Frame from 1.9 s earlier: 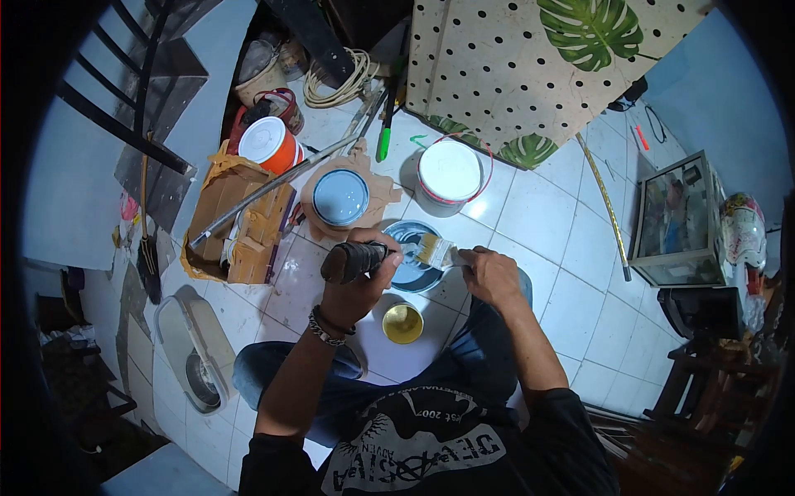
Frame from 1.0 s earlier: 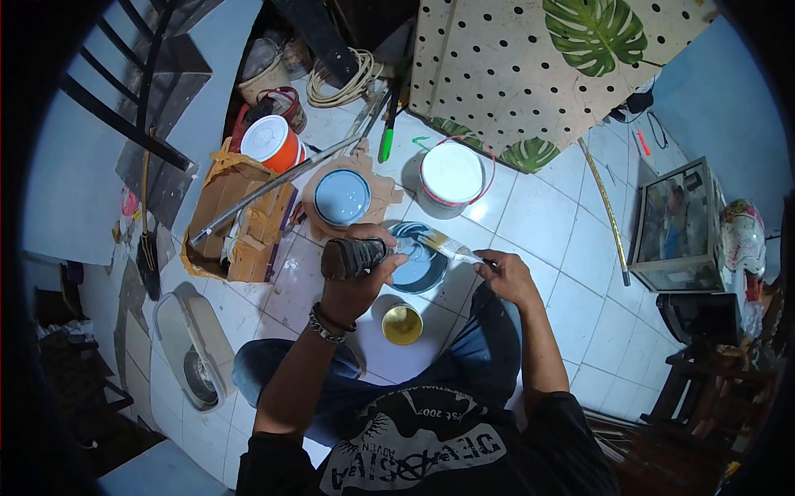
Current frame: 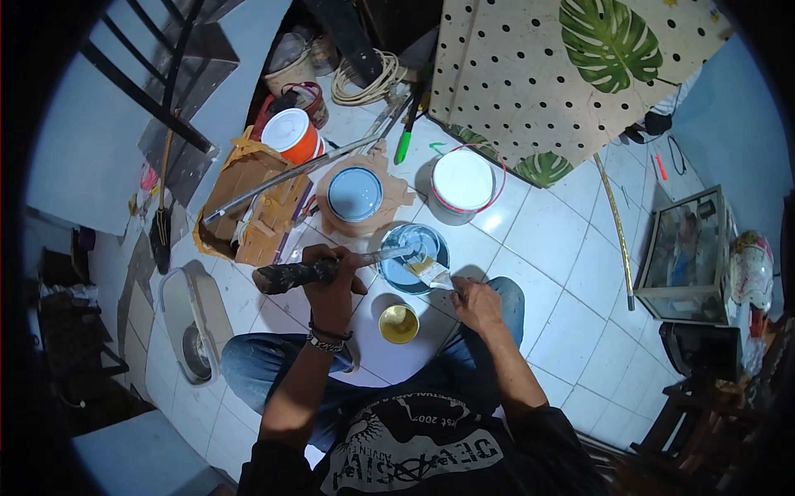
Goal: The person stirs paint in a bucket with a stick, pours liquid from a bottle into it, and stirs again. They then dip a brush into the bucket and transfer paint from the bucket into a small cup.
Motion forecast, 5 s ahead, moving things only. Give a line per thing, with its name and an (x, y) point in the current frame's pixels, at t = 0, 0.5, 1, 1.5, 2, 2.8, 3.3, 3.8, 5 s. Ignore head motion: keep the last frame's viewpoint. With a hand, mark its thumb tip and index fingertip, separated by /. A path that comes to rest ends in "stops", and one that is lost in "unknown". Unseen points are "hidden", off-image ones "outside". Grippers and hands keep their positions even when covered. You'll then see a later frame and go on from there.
long metal stirring stick with black handle: (353, 260) (334, 285) (342, 304) (354, 308) (360, 303) (341, 293) (344, 294) (347, 294) (351, 291)
left hand: (354, 256)/(333, 252) (309, 277)/(317, 272) (297, 305)/(312, 307) (308, 324)/(328, 327) (343, 326)/(330, 317) (327, 314)/(316, 304) (329, 313)/(317, 310) (332, 312)/(320, 315) (334, 310)/(325, 311)

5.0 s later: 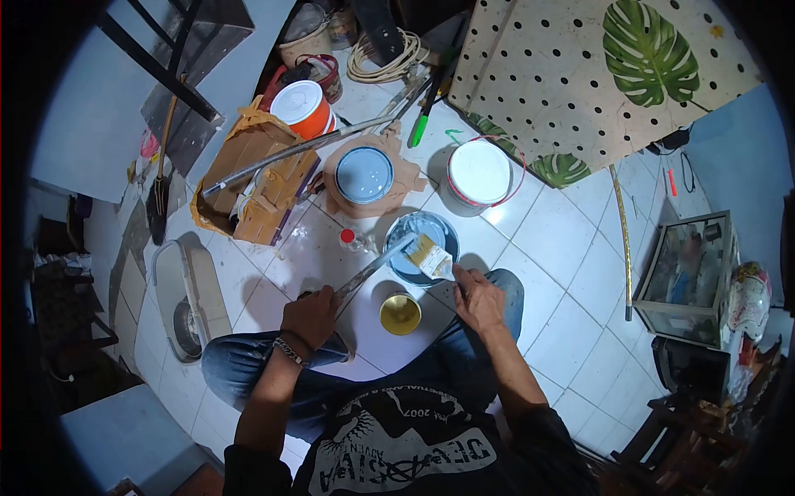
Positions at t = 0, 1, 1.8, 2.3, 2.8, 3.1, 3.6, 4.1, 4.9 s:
long metal stirring stick with black handle: (358, 280) (368, 288) (376, 299) (365, 289) (366, 294) (367, 297) (374, 309) (375, 309) (308, 214)
paint brush with pale handle: (440, 264) (446, 264) (452, 264) (448, 265) (449, 261) (456, 259) (452, 254) (448, 255) (439, 262)
left hand: (338, 300)/(328, 300) (354, 324)/(344, 306) (361, 334)/(355, 326) (345, 315)/(351, 319) (350, 324)/(356, 330) (349, 325)/(362, 334) (355, 331)/(366, 335) (361, 331)/(376, 350) (301, 242)/(295, 237)
right hand: (459, 288)/(458, 268) (464, 286)/(464, 269) (470, 290)/(471, 270) (466, 289)/(467, 270) (467, 286)/(467, 268) (475, 284)/(477, 265) (469, 280)/(470, 262) (464, 279)/(464, 259) (458, 285)/(460, 266)

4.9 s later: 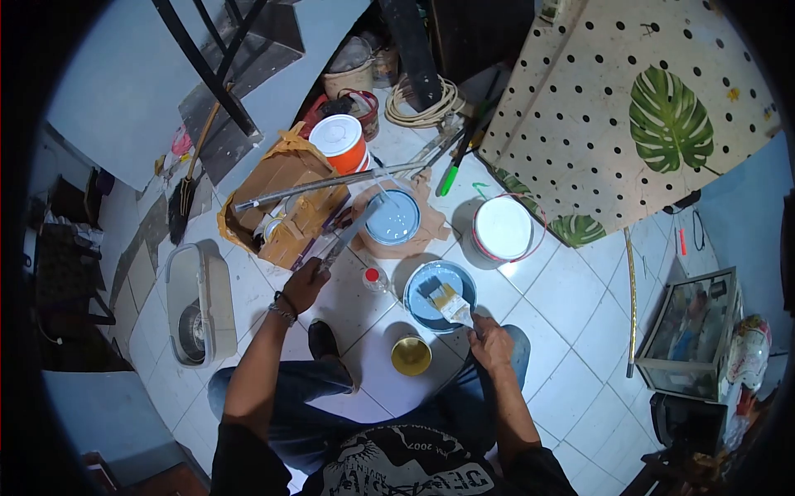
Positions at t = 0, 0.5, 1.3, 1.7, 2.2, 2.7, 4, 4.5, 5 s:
long metal stirring stick with black handle: (338, 248) (353, 243) stops
paint brush with pale handle: (457, 310) (458, 313) (453, 311) (456, 309) (473, 299) (459, 304) (417, 354) stops
left hand: (328, 274)/(322, 268) (347, 269)/(340, 260) (353, 265)/(343, 254) (351, 262)/(340, 246) (359, 317)/(355, 308) (383, 311)/(381, 308) (414, 306)/(411, 301) stops
right hand: (473, 333)/(476, 316) (471, 335)/(475, 319) (463, 330)/(469, 317) (466, 331)/(471, 315) (487, 325)/(490, 312) (475, 324)/(475, 317) (462, 339)/(475, 319) (459, 335)/(466, 313) (455, 329)/(467, 305)

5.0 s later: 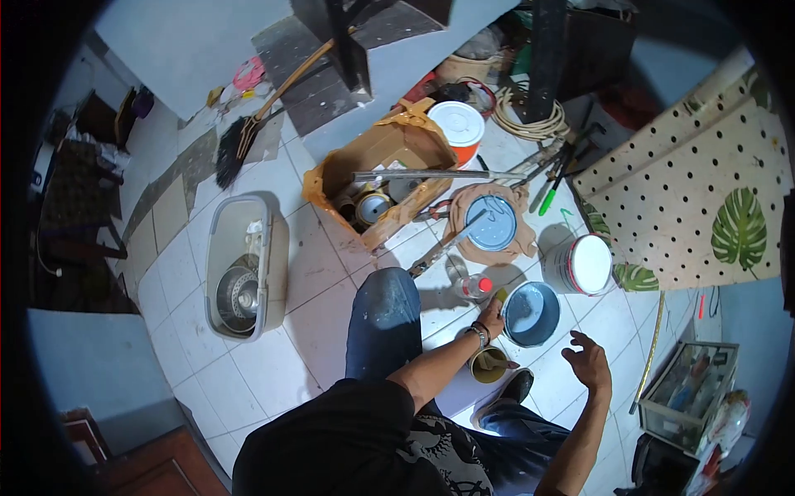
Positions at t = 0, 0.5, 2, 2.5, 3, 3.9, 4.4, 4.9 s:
paint brush with pale handle: (499, 363) (499, 363) (511, 369) (576, 295) (517, 244) (510, 243) stops
left hand: (502, 316)/(501, 307) (504, 320)/(505, 302) (509, 319)/(507, 299) (507, 316)/(509, 295) (507, 320)/(506, 295) (508, 321)/(508, 298) (501, 319)/(500, 305) (523, 301)/(521, 297)
right hand: (566, 354)/(574, 334) (575, 378)/(588, 363) (527, 375)/(528, 376) (606, 326)/(597, 328) (547, 254)/(543, 257) (560, 284)/(553, 290) (564, 297)/(557, 301) (599, 351)/(577, 344)

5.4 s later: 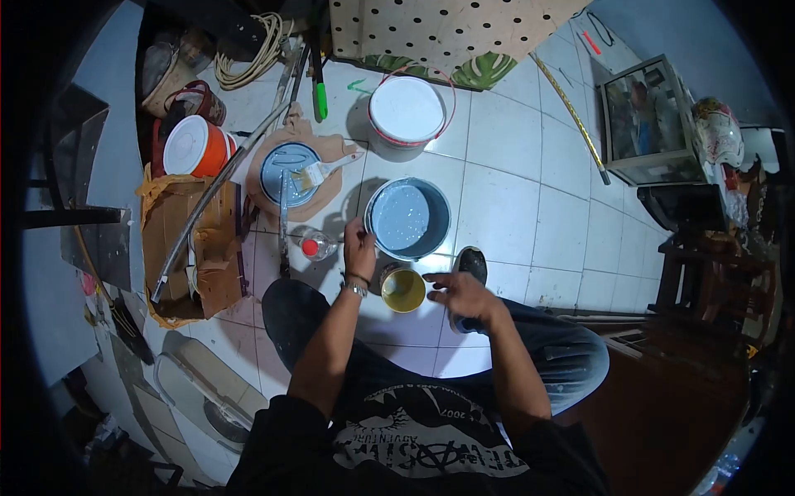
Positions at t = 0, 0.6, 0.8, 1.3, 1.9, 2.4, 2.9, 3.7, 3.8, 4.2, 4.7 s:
small yellow cup: (402, 289) (403, 291) (402, 289) (403, 289) (406, 290) (406, 290) (406, 290) (406, 290) (404, 291) (421, 301) (410, 288)
left hand: (369, 230)/(363, 220) (382, 292)/(378, 287) (381, 291)/(379, 290) (381, 289)/(377, 286) (377, 222)/(369, 222) (369, 218)/(366, 220) (370, 216)/(367, 221) (388, 295)/(383, 295) (383, 290)/(381, 285) (368, 253)/(353, 241) (373, 203)/(363, 198)
right hand: (431, 296)/(427, 280) (420, 333)/(411, 311) (417, 328)/(408, 304) (415, 347)/(411, 334) (483, 207)/(474, 209) (435, 159)/(429, 173) (459, 228)/(449, 235) (405, 325)/(393, 298) (406, 331)/(392, 303) (421, 291)/(432, 269) (428, 284)/(436, 275)

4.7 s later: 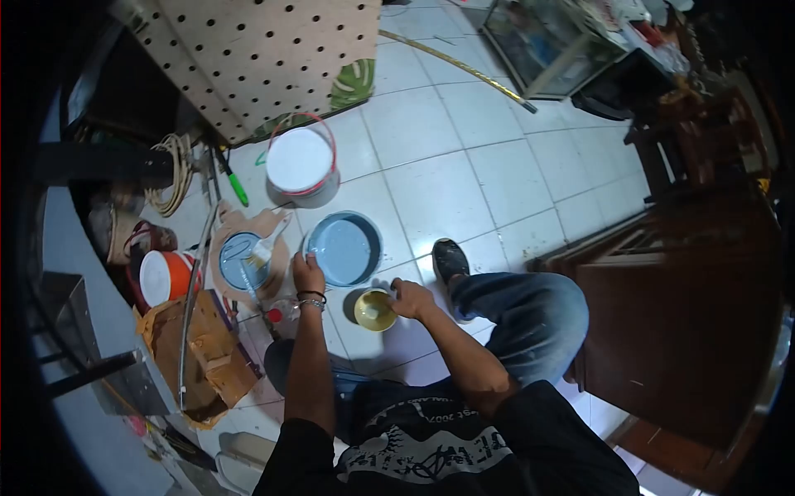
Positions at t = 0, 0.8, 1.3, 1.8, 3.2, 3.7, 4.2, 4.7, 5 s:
open bucket of blue paint: (343, 249) (342, 279) (356, 321) (357, 321) (361, 319) (360, 317) (360, 317) (359, 318) (348, 315)
small yellow cup: (375, 310) (425, 261) (356, 242) (341, 249) stops
clear plastic bottle with red cap: (283, 315) (283, 315) (283, 315) (283, 315) (225, 344) (238, 349) stops
left hand: (310, 253)/(303, 253) (321, 304)/(311, 297) (339, 344)/(327, 342) (327, 341)/(320, 338) (215, 345)/(201, 349) (233, 347)/(221, 348) (264, 337)/(247, 335) (335, 334)/(322, 333) (327, 336)/(318, 336)
right hand: (389, 299)/(396, 287) (442, 260)/(449, 259) (374, 242)/(381, 242) (382, 273)/(385, 272) (388, 323)/(393, 320) (389, 323)/(395, 319) (389, 323)/(396, 317) (390, 322)/(397, 312) (379, 314)/(386, 303)

